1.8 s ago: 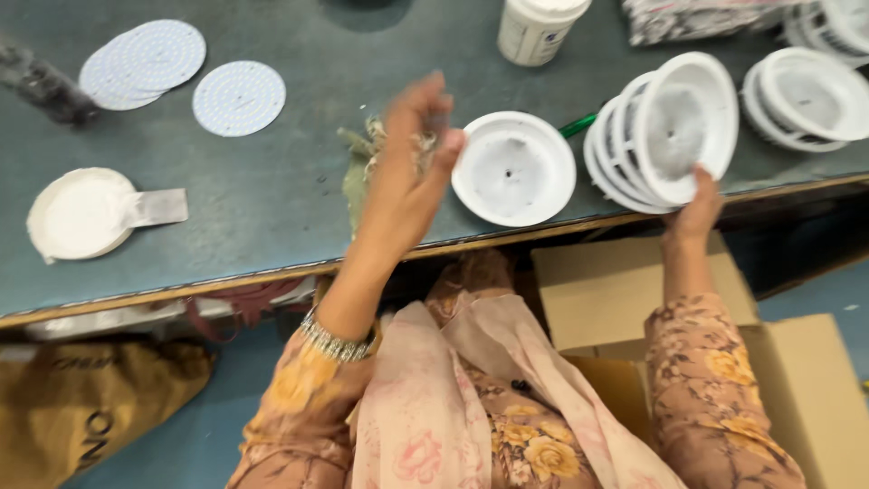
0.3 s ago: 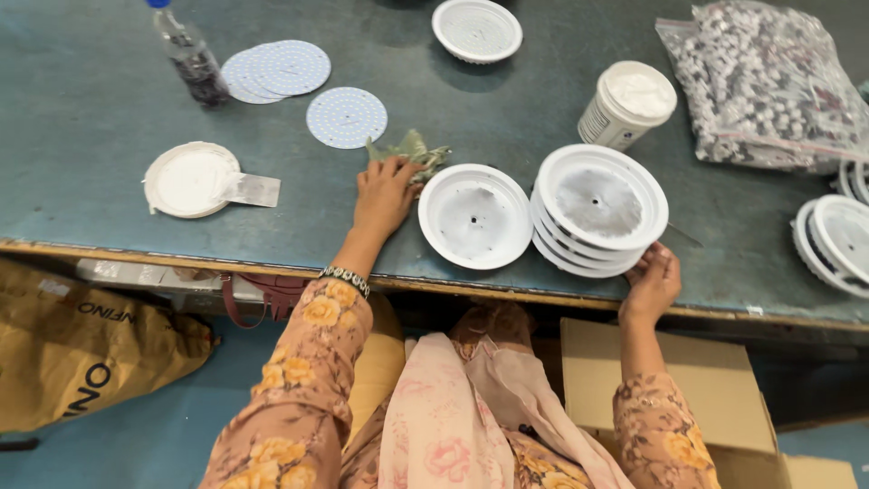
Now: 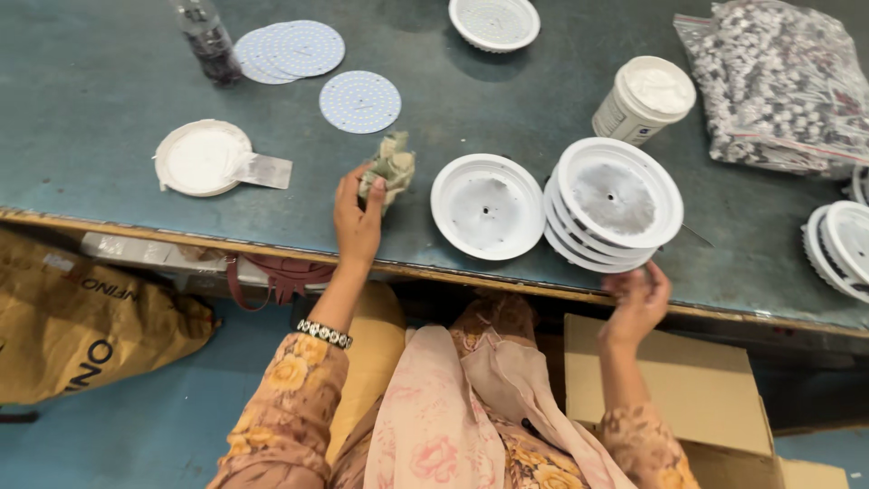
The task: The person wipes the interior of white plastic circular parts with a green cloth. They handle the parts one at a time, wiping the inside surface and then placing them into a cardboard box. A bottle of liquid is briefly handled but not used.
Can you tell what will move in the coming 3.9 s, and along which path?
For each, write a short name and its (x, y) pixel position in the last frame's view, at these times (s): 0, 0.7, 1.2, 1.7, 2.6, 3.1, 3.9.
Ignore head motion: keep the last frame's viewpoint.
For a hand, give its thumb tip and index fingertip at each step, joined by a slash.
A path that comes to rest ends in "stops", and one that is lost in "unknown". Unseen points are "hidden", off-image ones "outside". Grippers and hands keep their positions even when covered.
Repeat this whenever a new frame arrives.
green cloth rag: (391, 168) (464, 233) (439, 173) (445, 196) (342, 121) (256, 57) (458, 240)
clear plastic bottle with blue cap: (208, 38) (208, 38) (208, 38) (208, 38) (208, 38) (316, 119) (588, 267)
white round plastic housing: (487, 206) (489, 192) stops
left hand: (384, 177)/(376, 163) (464, 245)/(459, 223) (434, 189)/(434, 176) (438, 213)/(435, 199) outside (273, 97)/(247, 72) (451, 270)/(449, 216)
right hand: (636, 270)/(646, 262) (507, 230)/(523, 215) (512, 232)/(516, 218) (511, 234)/(516, 221) (516, 275)/(520, 268) (512, 266)/(516, 265) (564, 294)/(597, 242)

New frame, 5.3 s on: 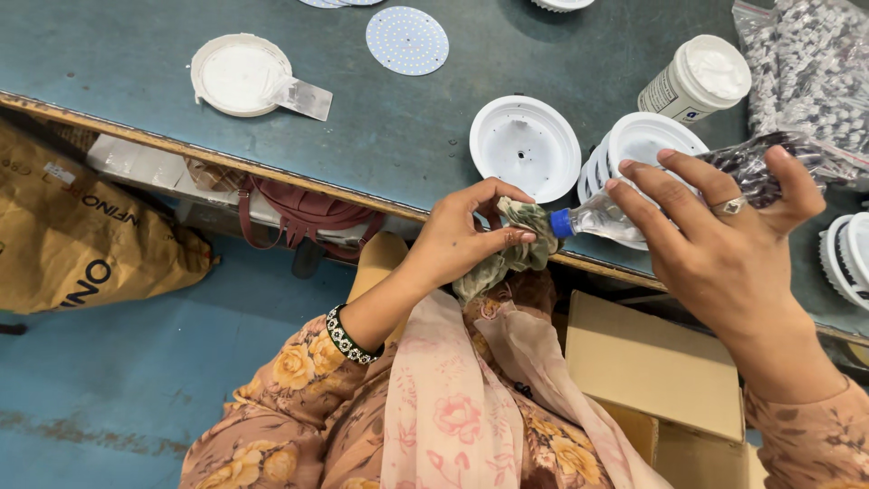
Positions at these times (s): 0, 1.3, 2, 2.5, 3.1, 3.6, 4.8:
green cloth rag: (516, 244) (456, 219) (454, 216) (473, 193) (549, 143) (475, 248) (487, 228)
clear plastic bottle with blue cap: (693, 190) (438, 78) stops
white round plastic housing: (524, 149) (524, 149) (555, 164) (516, 198) (530, 200) (527, 198) (520, 175)
left hand: (529, 239)/(529, 205) (437, 194)/(428, 175) (438, 182)/(433, 167) (501, 147)/(503, 134) (553, 141)/(547, 142) (477, 212)/(483, 208) (462, 176)/(462, 167)
right hand: (653, 195)/(619, 184) (419, 93)/(453, 44) (573, 204)/(584, 195) (554, 226)/(556, 200) (562, 226)/(567, 202) (567, 219)/(572, 193) (548, 194)/(561, 173)

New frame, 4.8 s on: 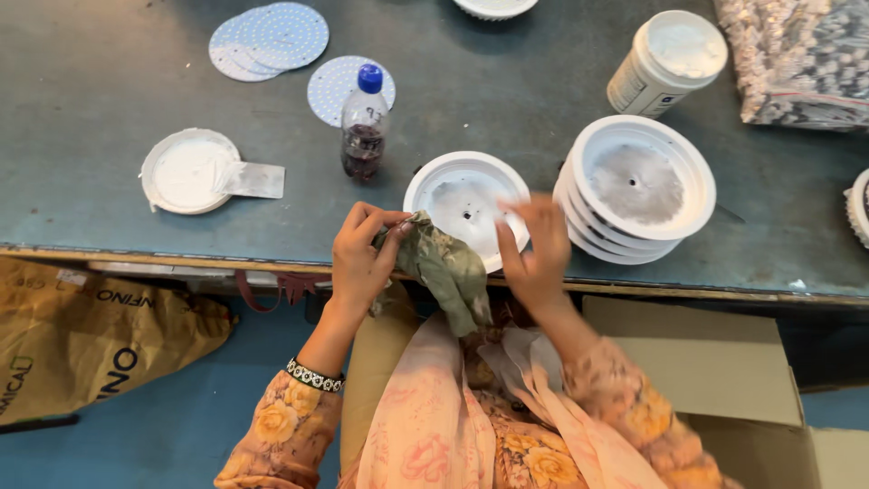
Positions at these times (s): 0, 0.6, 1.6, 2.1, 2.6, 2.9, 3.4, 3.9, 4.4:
green cloth rag: (445, 268) (425, 245) (419, 257) (417, 261) (415, 245) (399, 237) (411, 242) (484, 289) (483, 274)
white round plastic housing: (467, 212) (467, 212) (467, 212) (467, 212) (467, 212) (467, 212) (467, 212) (467, 212) (489, 204)
white round housing with LED plate: (494, 5) outside hidden hidden outside outside hidden hidden hidden
left hand: (409, 221)/(406, 212) (386, 216)/(386, 205) (406, 262)/(401, 252) (406, 272)/(401, 261) (398, 261)/(395, 252) (372, 226)/(370, 216) (379, 192)/(377, 187) (520, 233)/(520, 213) (487, 240)/(497, 224)
right hand: (501, 220)/(508, 198) (479, 2)/outside outside outside outside outside (547, 264)/(546, 235) (546, 233)/(530, 216) (541, 218)/(533, 195)

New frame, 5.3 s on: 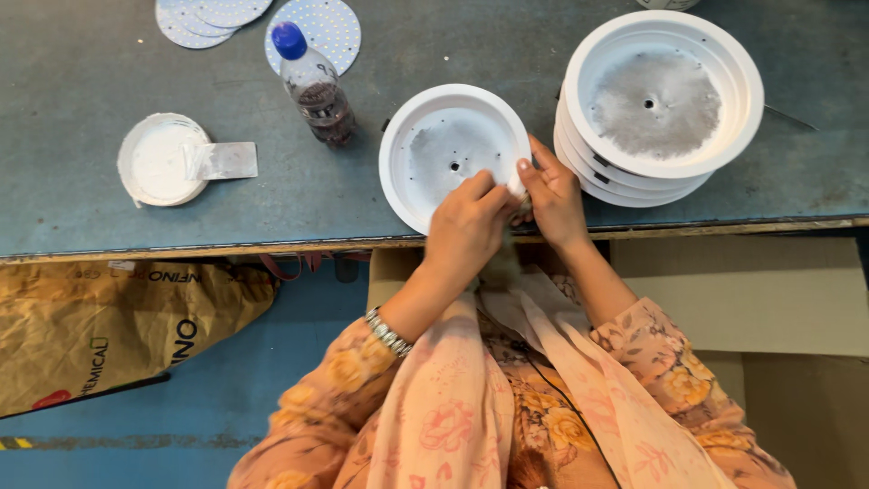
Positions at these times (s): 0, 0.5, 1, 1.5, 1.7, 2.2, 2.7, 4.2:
green cloth rag: (500, 258) (508, 247) (490, 256) (486, 248) (498, 236) (465, 228) (405, 241) (388, 178)
white round plastic housing: (455, 160) (446, 161) (453, 162) (443, 167) (433, 160) (422, 130) (450, 158) (442, 169)
left hand: (511, 205)/(509, 203) (510, 177)/(512, 175) (500, 204)/(496, 204) (503, 193)/(503, 189) (501, 139)/(502, 133) (473, 170)/(481, 166) (382, 178)/(394, 169) (457, 237)/(471, 233)
right hand: (525, 158)/(515, 131) (527, 150)/(509, 130) (522, 154)/(509, 130) (535, 169)/(510, 143) (505, 187)/(505, 139) (518, 148)/(514, 124) (506, 166)/(500, 136) (500, 159)/(498, 143)

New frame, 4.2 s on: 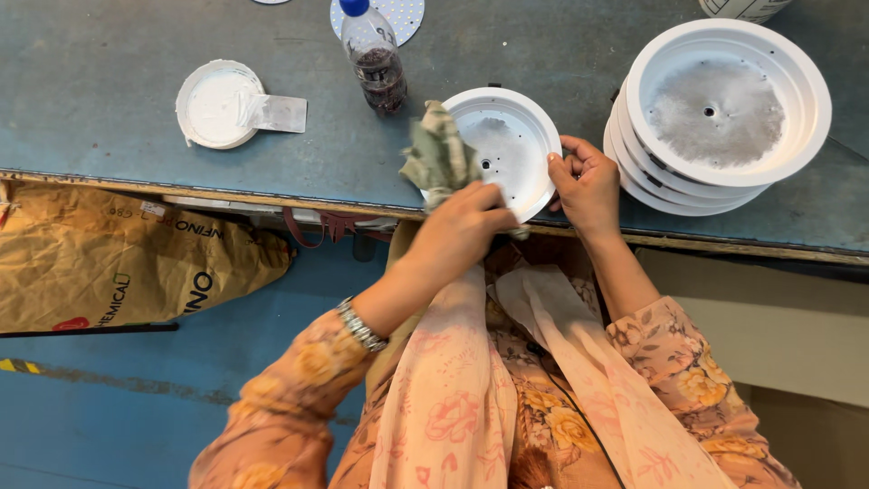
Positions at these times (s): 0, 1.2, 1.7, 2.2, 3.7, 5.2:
green cloth rag: (440, 156) (425, 215) (431, 231) (477, 198) (452, 286) (426, 333)
white round plastic housing: (492, 158) outside outside outside outside hidden
white round plastic housing with dark grey center: (726, 102) (726, 102) (702, 107) (546, 257) (483, 308) (485, 323)
left hand: (497, 225)/(512, 223) (459, 278)/(475, 268) (459, 274)/(468, 266) (484, 200)/(481, 170) (460, 246)/(463, 226) (458, 245)/(436, 240)
right hand: (548, 157)/(548, 142) (620, 221)/(617, 208) (786, 108)/(810, 92) (640, 240)/(649, 202) (528, 334)/(547, 261) (535, 368)/(554, 300)

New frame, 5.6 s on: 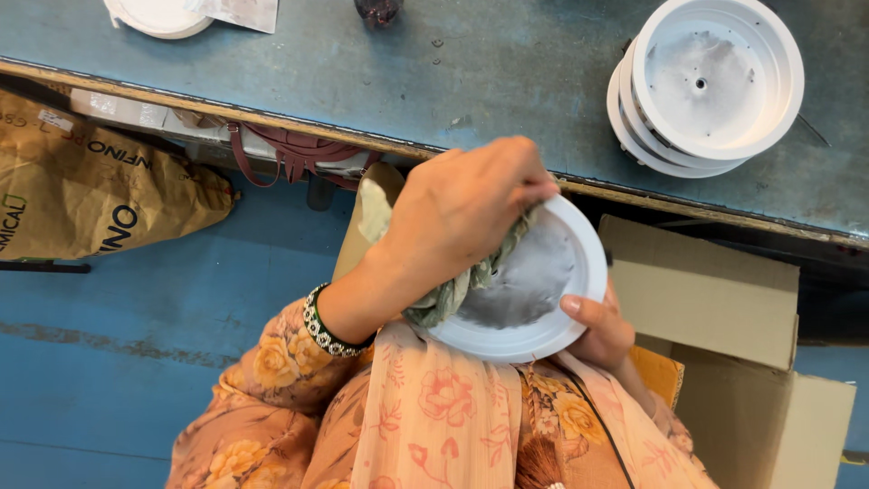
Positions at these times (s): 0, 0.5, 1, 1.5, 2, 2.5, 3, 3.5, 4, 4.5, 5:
green cloth rag: (455, 285) (482, 258) (506, 333) (481, 253) (532, 287) (511, 282) (480, 249) (489, 219) (524, 168) (488, 242) (471, 220)
white round plastic housing with dark grey center: (505, 272) (563, 229) (588, 188) (599, 193) (613, 164) (587, 163) (589, 191) (624, 180) (669, 209) outside outside
left hand: (552, 194)/(526, 183) (501, 180)/(478, 172) (534, 284)/(541, 282) (512, 168)/(507, 156) (552, 259)/(556, 253) (498, 239)/(498, 232) (476, 198)/(473, 174) (489, 205)/(515, 187) (512, 146)/(517, 130) (480, 228)/(483, 218) (465, 203)/(468, 190)
right hand: (570, 303)/(549, 249) (605, 279)/(607, 233) (646, 223)/(622, 187) (665, 232)/(635, 189) (678, 221)/(642, 177) (648, 215)/(607, 175) (664, 231)/(632, 196) (686, 234)/(658, 186) (749, 249)/(713, 200) outside outside

